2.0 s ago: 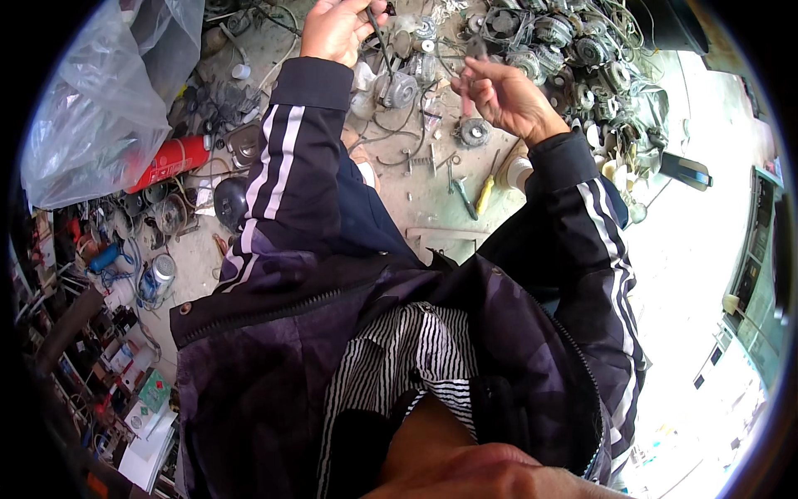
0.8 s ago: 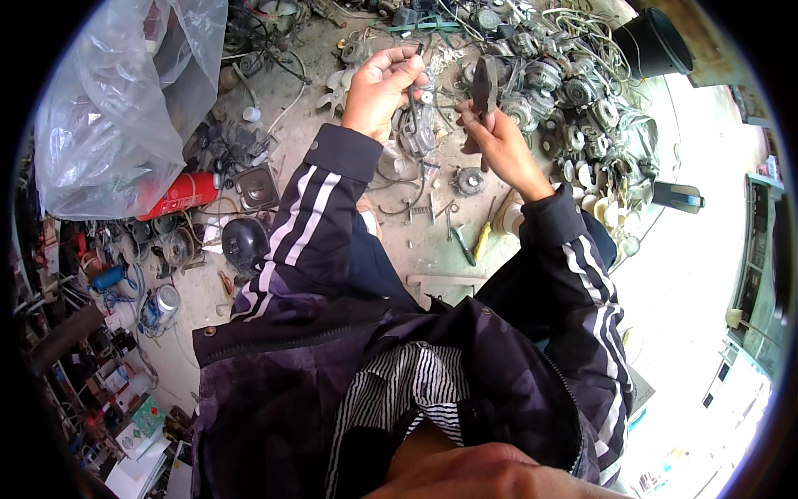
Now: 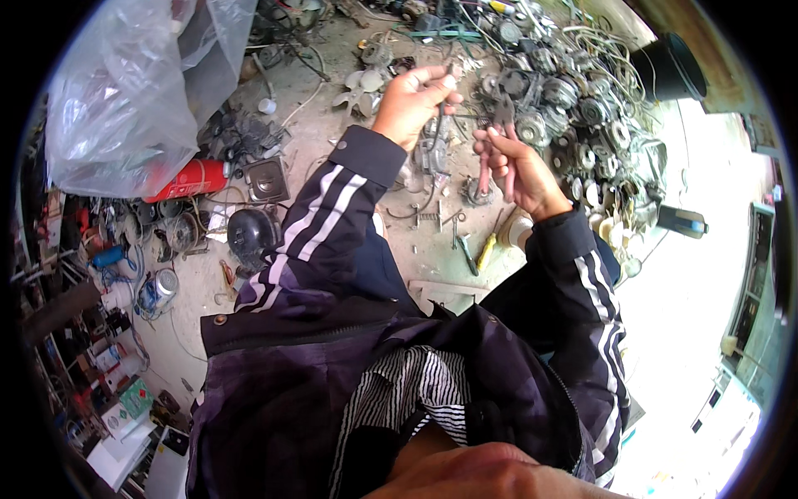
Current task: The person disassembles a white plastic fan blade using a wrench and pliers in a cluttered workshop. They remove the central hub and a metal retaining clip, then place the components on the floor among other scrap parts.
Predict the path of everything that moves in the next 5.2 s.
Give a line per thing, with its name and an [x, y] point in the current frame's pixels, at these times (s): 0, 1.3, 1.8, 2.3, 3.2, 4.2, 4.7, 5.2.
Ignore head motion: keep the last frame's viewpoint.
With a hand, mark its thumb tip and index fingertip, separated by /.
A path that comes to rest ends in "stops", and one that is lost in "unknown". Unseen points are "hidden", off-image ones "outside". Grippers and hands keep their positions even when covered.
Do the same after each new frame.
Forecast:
red-handled pliers: [501, 128] [490, 112] stops
right hand: [494, 131]/[481, 138] [488, 139]/[493, 125] [490, 137]/[501, 118] [491, 136]/[502, 116] [489, 138]/[501, 121] [485, 134]/[493, 123] [486, 136]/[490, 130] [481, 142]/[483, 141]

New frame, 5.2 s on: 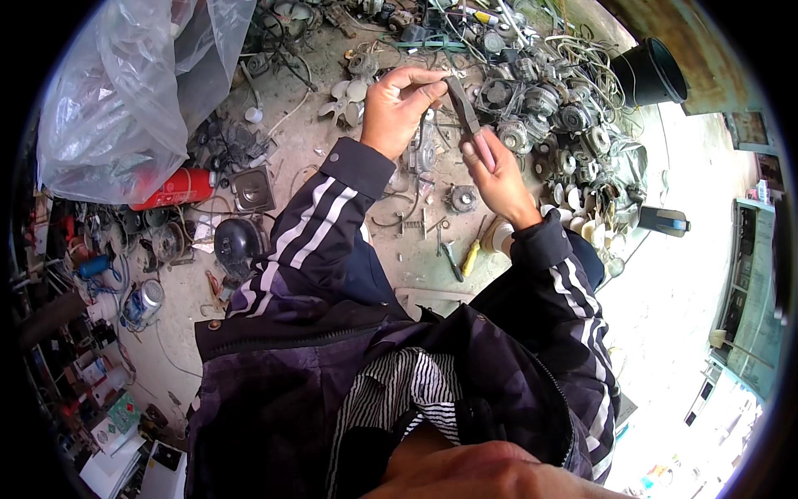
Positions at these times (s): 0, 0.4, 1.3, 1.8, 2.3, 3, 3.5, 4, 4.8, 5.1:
red-handled pliers: [470, 122] [468, 143] [452, 141] [452, 140] [439, 144] [466, 153] [473, 115] [483, 108] [485, 117] [482, 120]
small metal motor with black cable: [418, 152] [424, 156] [422, 165] [417, 172] [413, 171] [411, 138] [424, 166] [436, 162] [426, 165] [431, 169]
left hand: [442, 88]/[444, 78] [448, 94]/[450, 85] [438, 84]/[447, 79] [440, 85]/[450, 83] [426, 77]/[435, 78] [379, 50]/[388, 50] [440, 84]/[451, 86] [455, 105]/[454, 103] [449, 100]/[448, 99] [450, 100]/[450, 101]
right hand: [464, 149]/[465, 148] [479, 151]/[460, 170] [457, 149]/[432, 158] [443, 154]/[428, 160] [437, 154]/[421, 159] [451, 174]/[438, 169] [440, 130]/[444, 124] [465, 117]/[459, 115] [493, 142]/[493, 124] [487, 142]/[492, 132]

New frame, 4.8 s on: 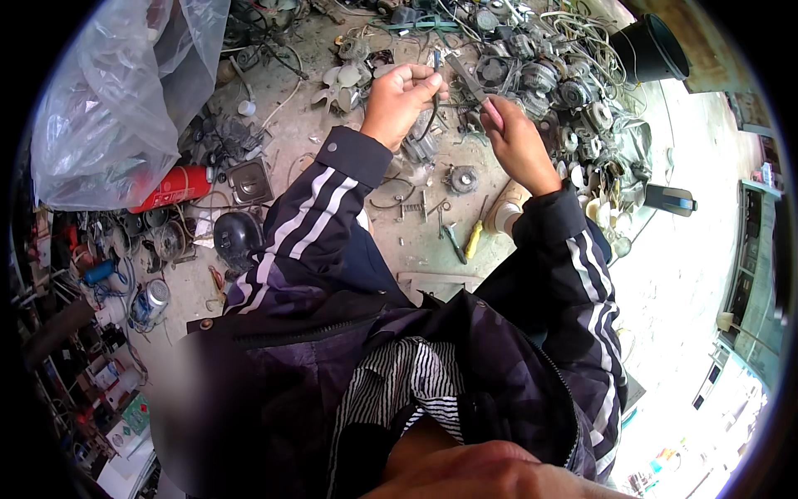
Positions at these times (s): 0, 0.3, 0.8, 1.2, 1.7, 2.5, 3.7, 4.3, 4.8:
red-handled pliers: [479, 94] [475, 97] [473, 98] [465, 115] [471, 95] [468, 104] [473, 108] [473, 120] [461, 117]
left hand: [439, 78]/[438, 77] [439, 77]/[440, 79] [438, 76]/[439, 74] [436, 74]/[434, 68] [438, 75]/[436, 50] [432, 69]/[435, 59] [421, 68]/[430, 60] [427, 72]/[432, 61] [423, 70]/[424, 61]
right hand: [488, 119]/[488, 101] [482, 119]/[486, 109] [476, 125]/[479, 116] [469, 123]/[453, 126] [478, 117]/[487, 113] [465, 130]/[468, 128] [470, 130]/[468, 133] [485, 133]/[470, 131] [456, 134]/[442, 136]

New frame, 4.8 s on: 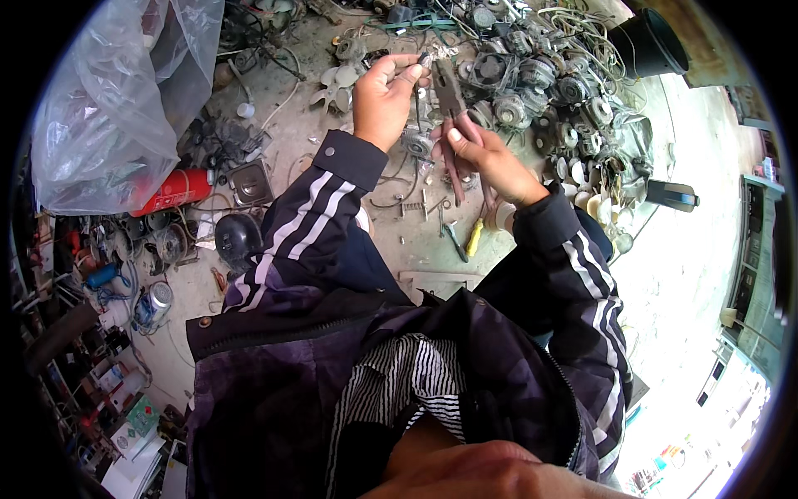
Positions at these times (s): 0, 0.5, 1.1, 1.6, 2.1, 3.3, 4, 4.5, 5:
red-handled pliers: [456, 115] [465, 102] [462, 114] [461, 117] [459, 119] [445, 123] [422, 135] [424, 178] [450, 187]
small metal motor with black cable: [418, 143] [412, 143] [416, 144] [416, 143] [417, 149] [415, 159] [400, 167] [401, 174] [402, 180]
left hand: [417, 69]/[418, 60] [426, 73]/[426, 69] [425, 76]/[427, 69] [425, 72]/[439, 50] [429, 82]/[424, 68] [417, 78]/[414, 79] [404, 73]/[401, 75] [397, 88]/[393, 88] [414, 90]/[413, 92]
right hand: [451, 133]/[437, 134] [463, 127]/[469, 124] [463, 123]/[450, 138] [472, 125]/[456, 140] [465, 119]/[450, 136] [440, 132]/[437, 144] [418, 143]/[411, 155] [418, 188]/[414, 192] [448, 201]/[443, 204]

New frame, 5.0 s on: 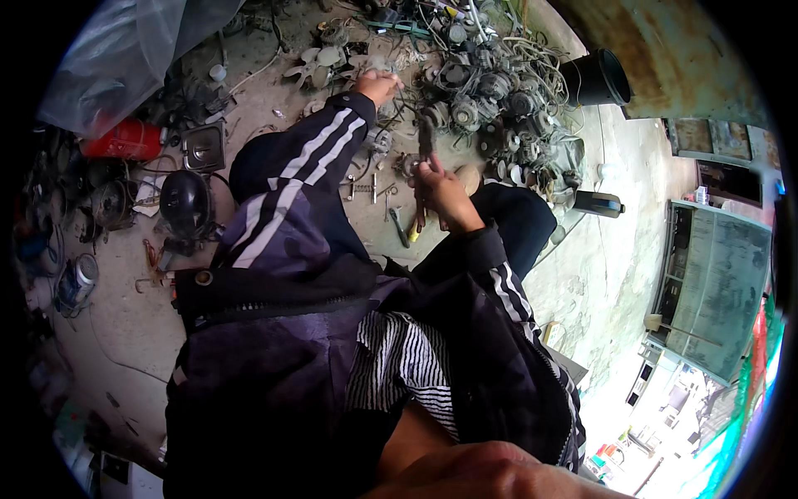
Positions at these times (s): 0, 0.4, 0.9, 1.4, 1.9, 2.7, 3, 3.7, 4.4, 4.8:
red-handled pliers: [424, 153] [448, 153] [478, 97] [462, 87] [424, 86] [468, 88] [455, 88] [444, 92] [441, 92] [463, 88]
small metal motor with black cable: [380, 142] [383, 149] [422, 119] [417, 117] [414, 116] [409, 115] [411, 100] [411, 111] stops
left hand: [394, 75]/[391, 78] [411, 142]/[421, 135] [441, 60]/[444, 68] [435, 58]/[437, 64] [422, 79]/[436, 75] [427, 48]/[428, 52] [429, 50]/[429, 53] [437, 75]/[432, 76] [432, 73]/[426, 73] [431, 72]/[432, 75]
right hand: [421, 164]/[413, 169] [446, 159]/[435, 164] [474, 110]/[459, 104] [458, 108]/[445, 98] [430, 92]/[412, 115] [454, 94]/[433, 100] [448, 100]/[435, 103] [438, 112]/[435, 110] [430, 106]/[430, 111] [449, 96]/[441, 103]

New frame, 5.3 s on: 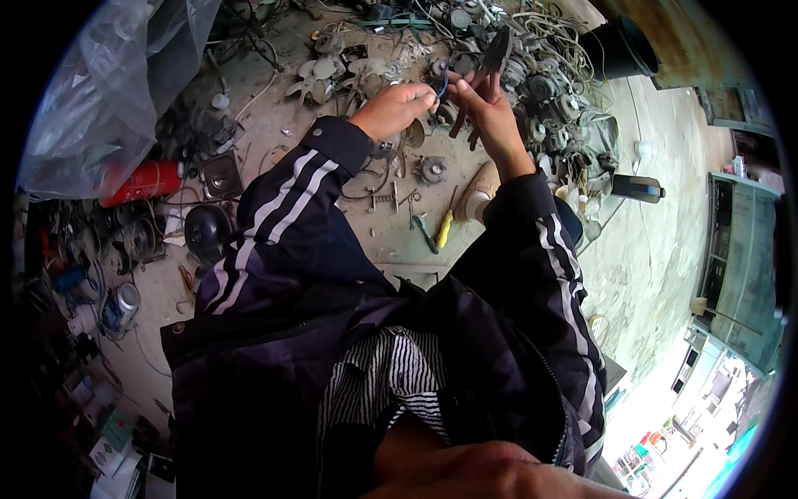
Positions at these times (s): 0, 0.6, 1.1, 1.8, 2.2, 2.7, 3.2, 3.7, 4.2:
red-handled pliers: [487, 71] [485, 73] [491, 72] [492, 72] [496, 68] [495, 72] [452, 93] [444, 95] [441, 91]
small metal motor with black cable: [387, 146] [403, 148] [393, 141] [395, 145] [391, 144] [387, 146] [386, 132] stops
left hand: [434, 97]/[432, 110] [439, 97]/[441, 107] [432, 86]/[434, 99] [434, 95]/[432, 112] [433, 91]/[437, 100] [429, 83]/[435, 79] [412, 59]/[423, 62] [417, 70]/[420, 71] [420, 78]/[417, 83]
right hand: [463, 80]/[453, 77] [462, 83]/[456, 88] [456, 88]/[467, 84] [467, 81]/[468, 78] [464, 88]/[470, 78] [483, 75]/[468, 76] [449, 113]/[438, 106] [445, 122]/[439, 118] [450, 116]/[448, 109]

